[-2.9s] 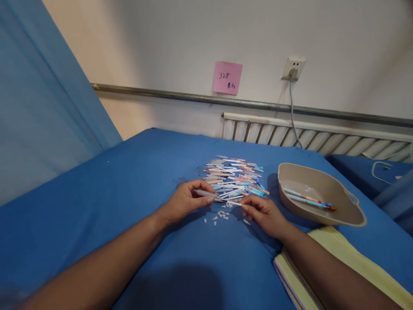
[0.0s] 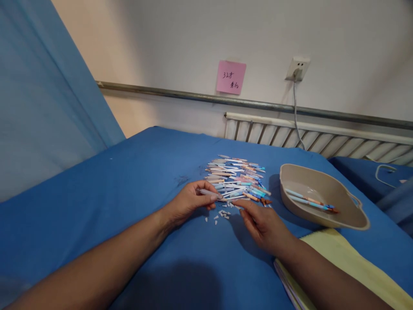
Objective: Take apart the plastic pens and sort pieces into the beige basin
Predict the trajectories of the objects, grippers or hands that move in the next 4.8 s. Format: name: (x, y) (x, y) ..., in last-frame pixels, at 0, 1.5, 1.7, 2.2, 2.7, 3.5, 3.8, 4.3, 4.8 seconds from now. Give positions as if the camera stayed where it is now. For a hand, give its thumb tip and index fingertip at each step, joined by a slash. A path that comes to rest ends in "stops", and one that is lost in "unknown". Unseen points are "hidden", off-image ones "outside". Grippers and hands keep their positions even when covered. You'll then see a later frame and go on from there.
pale grey pen barrel: (209, 193) (213, 198) (214, 201) (223, 212) (227, 218) (219, 189) (215, 183) (213, 193) (219, 192)
white ink refill: (236, 208) (236, 211) (236, 212) (237, 220) (244, 226) (225, 179) (219, 174) (221, 179) (225, 182)
left hand: (220, 198)/(216, 196) (223, 204)/(220, 202) (225, 208)/(221, 205) (233, 220)/(229, 216) (244, 231)/(237, 225) (223, 193)/(224, 193) (218, 186)/(217, 185) (219, 189)/(222, 189) (222, 193)/(223, 193)
right hand: (244, 217)/(234, 203) (241, 217)/(234, 211) (241, 218)/(233, 212) (239, 211)/(237, 216) (248, 204)/(233, 206) (269, 179)/(265, 183) (267, 188)/(263, 189) (245, 207)/(238, 200) (245, 206)/(240, 204)

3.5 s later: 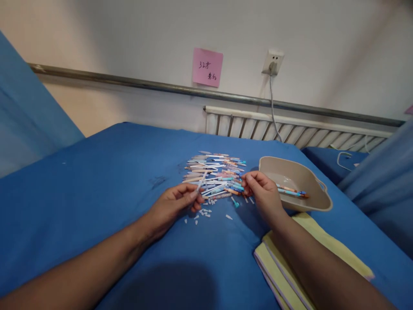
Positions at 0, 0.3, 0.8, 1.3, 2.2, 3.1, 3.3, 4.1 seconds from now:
pale grey pen barrel: (197, 190) (192, 185) (191, 195) (198, 193) (196, 200) (195, 200) (195, 201) (196, 210)
white ink refill: (203, 179) (196, 174) (198, 179) (204, 182) (207, 193) (208, 197) (208, 198) (209, 208)
white pen top with orange trim: hidden hidden hidden hidden (225, 195) (225, 194) (224, 195) (218, 208)
left hand: (201, 195)/(202, 195) (195, 188)/(195, 186) (197, 190)/(201, 190) (200, 194)/(202, 194) (204, 203)/(204, 199) (202, 203)/(202, 203) (202, 204)/(203, 204) (206, 214)/(208, 208)
right hand: (247, 176)/(243, 180) (246, 185)/(242, 186) (226, 206)/(219, 199) (226, 205)/(222, 203) (230, 197)/(227, 194) (231, 196)/(222, 194) (230, 198)/(222, 196) (222, 211)/(217, 207)

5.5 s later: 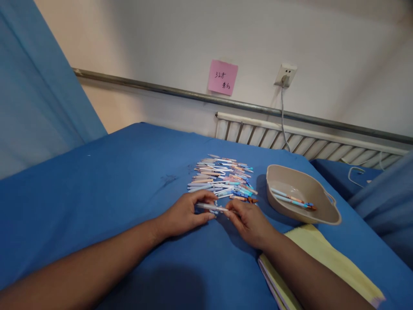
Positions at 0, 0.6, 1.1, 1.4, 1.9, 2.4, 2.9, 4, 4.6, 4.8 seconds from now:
pale grey pen barrel: (206, 206) (208, 203) (207, 202) (207, 203) (210, 205) (208, 198) (209, 202) (287, 177) (278, 189) (278, 189)
white pen top with orange trim: (223, 210) (224, 207) (224, 207) (223, 207) (227, 208) (232, 200) (230, 200) (298, 185) (293, 197) (293, 197)
left hand: (214, 215)/(216, 203) (211, 200)/(211, 201) (213, 206)/(214, 198) (213, 210)/(214, 199) (214, 206)/(215, 201) (211, 201)/(206, 198) (213, 206)/(214, 204) (282, 181)/(283, 182) (213, 176)/(212, 175) (196, 183)/(196, 182)
right hand: (226, 214)/(226, 214) (229, 210)/(228, 211) (229, 210)/(228, 212) (228, 211)/(228, 212) (228, 213)/(227, 214) (230, 203)/(231, 202) (228, 203)/(229, 204) (228, 206)/(219, 197) (237, 189)/(234, 193) (241, 190)/(239, 193)

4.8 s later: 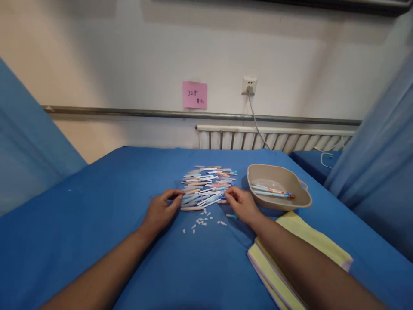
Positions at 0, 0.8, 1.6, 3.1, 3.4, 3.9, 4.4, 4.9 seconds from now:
peach pen barrel: (192, 208) (196, 214) (185, 199) (188, 203) (191, 206) (192, 206) (193, 208) (197, 213)
white ink refill: hidden hidden hidden (214, 202) (212, 201) (211, 204) (211, 204) (212, 211)
left hand: (183, 198)/(184, 196) (196, 215)/(199, 214) (186, 196)/(188, 197) (192, 203)/(194, 202) (192, 207)/(197, 205) (192, 208)/(197, 205) (194, 210)/(199, 208) (198, 216)/(200, 214)
right hand: (226, 195)/(225, 198) (220, 213)/(213, 205) (218, 211)/(212, 208) (223, 204)/(219, 204) (224, 201)/(221, 203) (224, 202)/(221, 205) (223, 202)/(221, 207) (220, 209)/(218, 210)

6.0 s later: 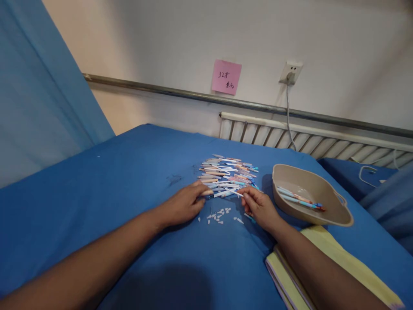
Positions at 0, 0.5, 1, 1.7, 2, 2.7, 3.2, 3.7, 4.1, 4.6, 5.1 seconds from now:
peach pen barrel: (206, 193) (208, 206) (201, 188) (202, 190) (203, 192) (207, 195) (207, 192) (211, 200) (211, 202) (212, 203) (220, 212)
white ink refill: (236, 193) (231, 197) (230, 199) (229, 200) (228, 201) (225, 210) (228, 208) (230, 206) (229, 207) (229, 208) (230, 213)
left hand: (208, 200)/(214, 199) (214, 207)/(210, 211) (212, 197)/(207, 198) (213, 200)/(209, 200) (213, 202)/(210, 202) (218, 206)/(213, 205) (217, 193)/(215, 204) (216, 203)/(218, 208) (216, 205)/(219, 207) (216, 206)/(220, 207) (224, 216)/(226, 219)
right hand: (242, 195)/(237, 195) (241, 198)/(236, 200) (240, 200)/(235, 200) (240, 200)/(235, 201) (239, 202)/(234, 203) (231, 219)/(219, 205) (234, 214)/(222, 205) (235, 211)/(225, 203) (235, 213)/(223, 205) (235, 214)/(222, 207) (232, 207)/(227, 210)

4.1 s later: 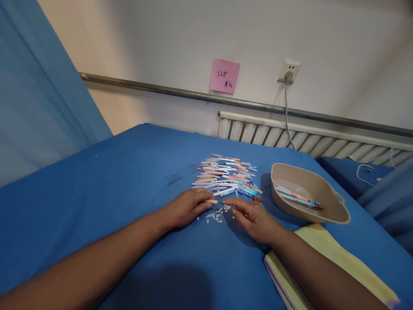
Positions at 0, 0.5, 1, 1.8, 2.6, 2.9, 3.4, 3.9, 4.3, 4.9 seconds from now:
peach pen barrel: (210, 201) (210, 202) (219, 211) (222, 207) (211, 196) (206, 195) (209, 196) (213, 207) (217, 205) (220, 204)
white ink refill: (228, 207) (228, 208) (229, 213) (236, 206) (224, 190) (223, 192) (227, 196) hidden hidden hidden
peach pen top with orange clip: hidden hidden hidden (255, 212) (249, 205) (242, 192) (240, 197) (236, 206) stops
left hand: (215, 205)/(218, 207) (215, 206)/(219, 207) (223, 216)/(225, 219) (228, 210)/(231, 214) (218, 196)/(217, 198) (215, 196)/(217, 197) (217, 198)/(219, 199) (223, 209)/(224, 213) (220, 199)/(218, 204) (221, 201)/(220, 199)
right hand: (234, 212)/(222, 204) (234, 214)/(221, 207) (231, 207)/(226, 210) (269, 178)/(248, 176) (255, 208)/(252, 208) (249, 190)/(245, 195) (243, 196)/(238, 199) (235, 210)/(230, 209) stops

